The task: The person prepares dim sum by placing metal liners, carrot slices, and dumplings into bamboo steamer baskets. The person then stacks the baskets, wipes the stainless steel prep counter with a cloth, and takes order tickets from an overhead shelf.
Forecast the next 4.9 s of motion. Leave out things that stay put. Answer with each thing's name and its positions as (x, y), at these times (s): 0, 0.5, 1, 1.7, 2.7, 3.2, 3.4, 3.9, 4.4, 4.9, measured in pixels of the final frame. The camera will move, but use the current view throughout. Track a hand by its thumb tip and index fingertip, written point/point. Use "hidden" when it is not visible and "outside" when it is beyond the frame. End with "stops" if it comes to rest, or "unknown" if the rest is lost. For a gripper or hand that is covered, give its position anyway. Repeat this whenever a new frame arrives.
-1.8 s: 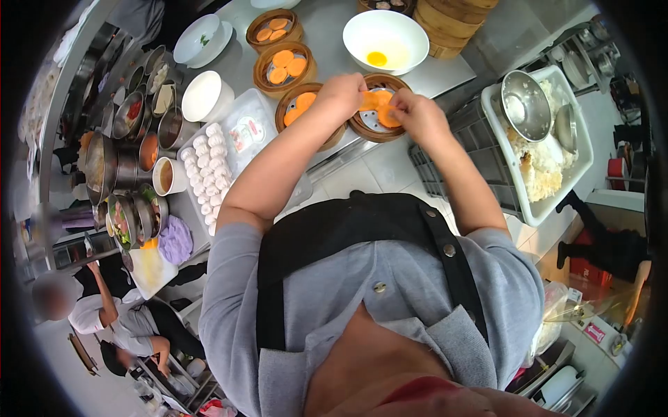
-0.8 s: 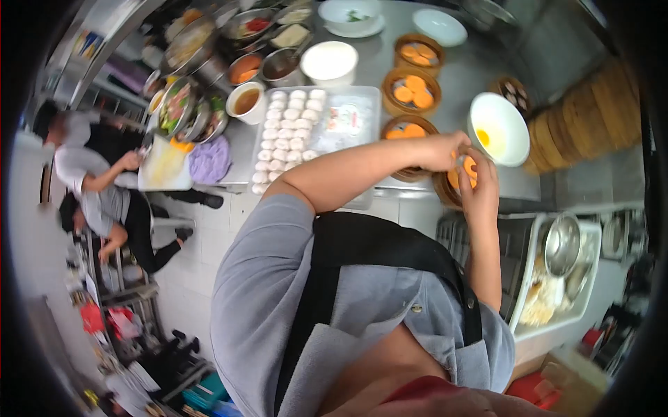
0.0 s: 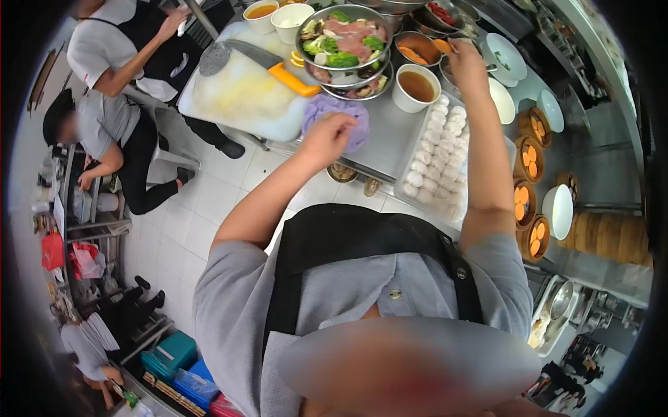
white pleated dumpling: hidden hidden hidden hidden hidden hidden hidden hidden (528, 194) (543, 222)
left hand: (347, 130)/(355, 122) (360, 146)/(367, 141) (455, 185)/(465, 176) (464, 196)/(478, 182) (528, 200)/(530, 185) (522, 197)/(530, 191) (525, 197)/(532, 197) (525, 196)/(533, 188) (527, 192)/(530, 186) (532, 228)/(547, 206)
right hand: (453, 51)/(453, 42) (490, 156)/(495, 153) (464, 212)/(466, 176) (483, 210)/(488, 194) (532, 206)/(535, 192) (534, 204)/(535, 193) (533, 203)/(533, 191) (543, 207)/(539, 203) (531, 219)/(531, 210) (535, 224)/(537, 212)

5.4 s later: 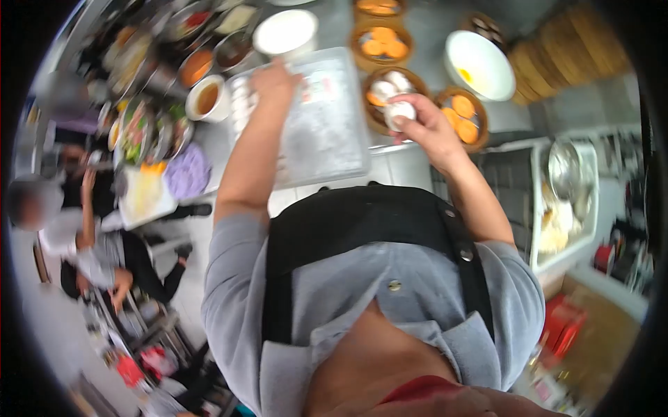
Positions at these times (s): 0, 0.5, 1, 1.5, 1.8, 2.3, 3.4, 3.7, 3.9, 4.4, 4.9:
bamboo steamer basket: (459, 119) (459, 119) (459, 119) (459, 119) (459, 119) (459, 119) (460, 130) (472, 135) (432, 102) (401, 89) (425, 104)
bamboo steamer basket: (395, 98) (395, 98) (395, 98) (395, 98) (395, 98) (395, 98) (395, 98) (395, 98) (395, 98) (395, 98) (418, 121)
white pleated dumpling: (400, 115) (487, 113) (469, 103) (473, 105) (472, 109) (472, 109) (472, 109) (484, 115) (442, 80) (404, 69) (426, 86)
white pleated dumpling: hidden (302, 62) (450, 108) (463, 117) (460, 119) (460, 119) (460, 119) (474, 128) (430, 94) (390, 82) (415, 99)
white pleated dumpling: hidden hidden (431, 104) (447, 97) (459, 92) (480, 125) (471, 139) (488, 148) (451, 113) (413, 94) (434, 113)
left hand: (297, 77)/(277, 64) (299, 70)/(299, 56) (442, 115)/(446, 99) (454, 120)/(461, 106) (471, 110)/(472, 83) (491, 118)/(486, 89) (378, 129)/(375, 94) (374, 95)/(360, 74) (370, 73)/(364, 71) (379, 74)/(371, 82) (399, 93)/(403, 103)
right hand: (399, 120)/(392, 103) (478, 116)/(488, 105) (469, 108)/(471, 100) (473, 111)/(472, 99) (479, 112)/(477, 96) (482, 136)/(488, 115) (468, 167)/(475, 153) (480, 180)/(488, 165) (450, 147)/(456, 132) (426, 122)/(442, 93) (452, 118)/(449, 108)

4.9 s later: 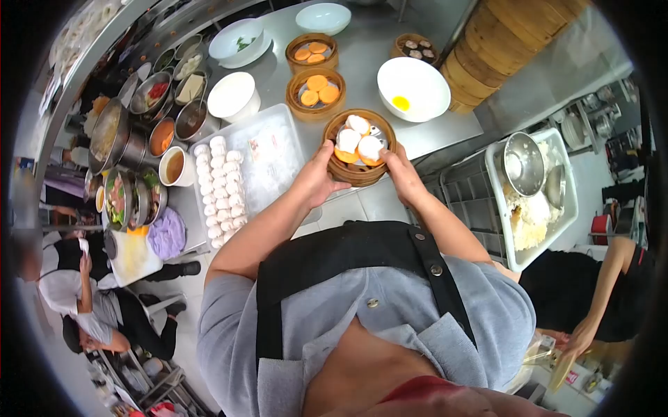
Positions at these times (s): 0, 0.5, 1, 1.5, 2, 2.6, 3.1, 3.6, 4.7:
bamboo steamer basket: (359, 143) (353, 77) (369, 13) (382, 18) (397, 17) (403, 17) (417, 17) stops
bamboo steamer basket: (358, 160) (354, 101) (371, 29) (383, 33) (395, 32) (401, 30) (412, 29) stops
white pleated dumpling: (358, 125) (349, 57) (362, 4) (379, 10) (392, 10) hidden hidden hidden hidden
white pleated dumpling: (349, 140) (340, 77) (362, 14) (376, 18) (397, 18) hidden hidden hidden hidden
white pleated dumpling: (369, 149) (372, 81) (381, 10) (392, 17) (408, 14) hidden hidden hidden hidden
left hand: (329, 140)/(340, 146) (322, 65)/(339, 75) (353, 3)/(358, 10) (368, 6)/(369, 14) (387, 12)/(386, 25) (401, 17)/(388, 24) (411, 12)/(385, 19) (260, 83)/(258, 76) (236, 200)/(225, 193)
right hand: (384, 150)/(386, 139) (392, 75)/(377, 71) outside/(388, 8) (405, 6)/(402, 16) (415, 9)/(428, 25) (413, 10)/(430, 24) (416, 14)/(443, 27) (349, 26)/(347, 20) (246, 175)/(228, 174)

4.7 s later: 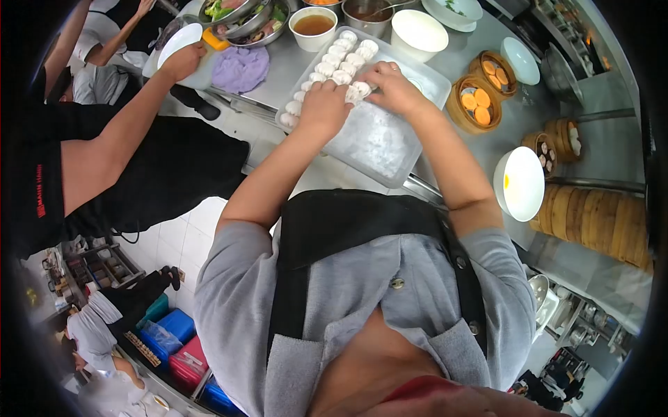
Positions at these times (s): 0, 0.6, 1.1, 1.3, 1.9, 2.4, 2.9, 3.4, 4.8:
bamboo steamer basket: (474, 105) (474, 105) (474, 105) (474, 105) (474, 105) (474, 105) (486, 109) (532, 113) (580, 138)
white pleated dumpling: (350, 95) (385, 82) (484, 101) (481, 102) (480, 102) (480, 102) (482, 101) (531, 103) hidden
white pleated dumpling: (361, 90) (404, 80) (445, 91) (460, 95) (501, 111) (483, 115) (491, 116) (541, 112) hidden
left hand: (349, 106)/(345, 91) (388, 94)/(383, 75) (483, 113)/(477, 89) (482, 115)/(476, 87) (469, 108)/(487, 90) (469, 106)/(487, 91) (475, 98)/(492, 77) (429, 87)/(442, 57) (322, 128)/(324, 114)
right hand: (373, 97)/(361, 80) (404, 91)/(401, 73) (487, 89)/(496, 94) (486, 93)/(490, 100) (498, 106)/(496, 104) (494, 100)/(498, 106) (481, 134)/(482, 126) (527, 136)/(533, 128) (420, 61)/(418, 56)

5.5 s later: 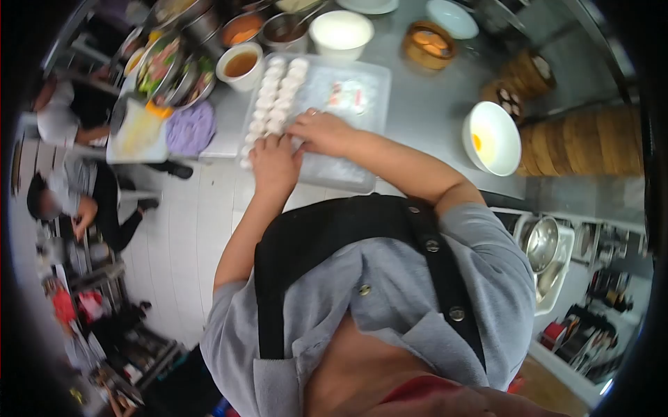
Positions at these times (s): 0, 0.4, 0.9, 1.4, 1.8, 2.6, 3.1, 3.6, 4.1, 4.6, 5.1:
bamboo steamer basket: (429, 46) (429, 46) (429, 46) (429, 46) (429, 46) (429, 46) (427, 45) (432, 44) (483, 34) (554, 68) (555, 66)
white pleated dumpling: hidden hidden (400, 51) (426, 36) (429, 37) (438, 35) (429, 37) (434, 37) (495, 28) hidden hidden
white pleated dumpling: hidden hidden (445, 27) (443, 35) (441, 40) (439, 36) (434, 36) (438, 37) (493, 28) hidden hidden
white pleated dumpling: hidden (353, 117) (452, 43) hidden hidden (448, 48) (434, 47) (433, 47) (486, 35) hidden hidden
left hand: (300, 153)/(290, 135) (327, 145)/(319, 126) (409, 58)/(400, 46) (424, 46)/(426, 16) (429, 48)/(432, 10) (426, 41)/(429, 27) (371, 83)/(373, 65) (301, 132)/(303, 119) (296, 149)/(300, 142) (306, 152)/(310, 144) (299, 152)/(303, 142)
right hand: (307, 149)/(293, 134) (358, 128)/(344, 111) (447, 21)/(439, 28) (440, 34)/(445, 38) (442, 30)/(443, 32) (445, 37)/(444, 40) (429, 30)/(433, 44) (434, 57)/(441, 51) (487, 57)/(489, 45) (556, 65)/(558, 58) (556, 63)/(557, 63)

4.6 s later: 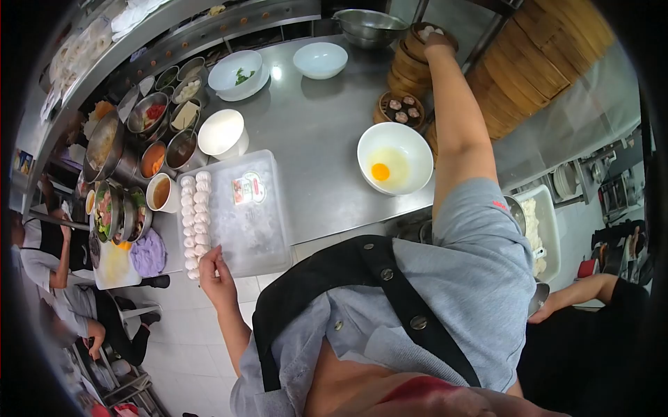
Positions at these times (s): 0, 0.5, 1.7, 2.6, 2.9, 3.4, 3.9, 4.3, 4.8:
clear plastic dumpling tray: (235, 216) (235, 216) (232, 225) (236, 219) (238, 226) (242, 222) (246, 228) (242, 241) (228, 278)
clear plastic lid with label: (239, 211) (239, 211) (239, 217) (243, 211) (245, 218) (249, 214) (252, 220) (252, 235) (343, 192)
left hand: (218, 257)/(219, 249) (213, 258)/(213, 250) (191, 278)/(184, 270) (191, 272)/(193, 260) (193, 276)/(192, 261) (194, 269)/(194, 258) (197, 268)/(200, 260) (187, 284)/(193, 276) (184, 305)/(191, 297)
right hand: (429, 40)/(430, 31) (426, 38)/(430, 37) (255, 230)/(259, 226) (226, 278)/(217, 269) (239, 266)/(233, 255) (217, 287)/(208, 260) (302, 241)/(306, 249) (292, 255)/(294, 253) (362, 265)/(371, 243)

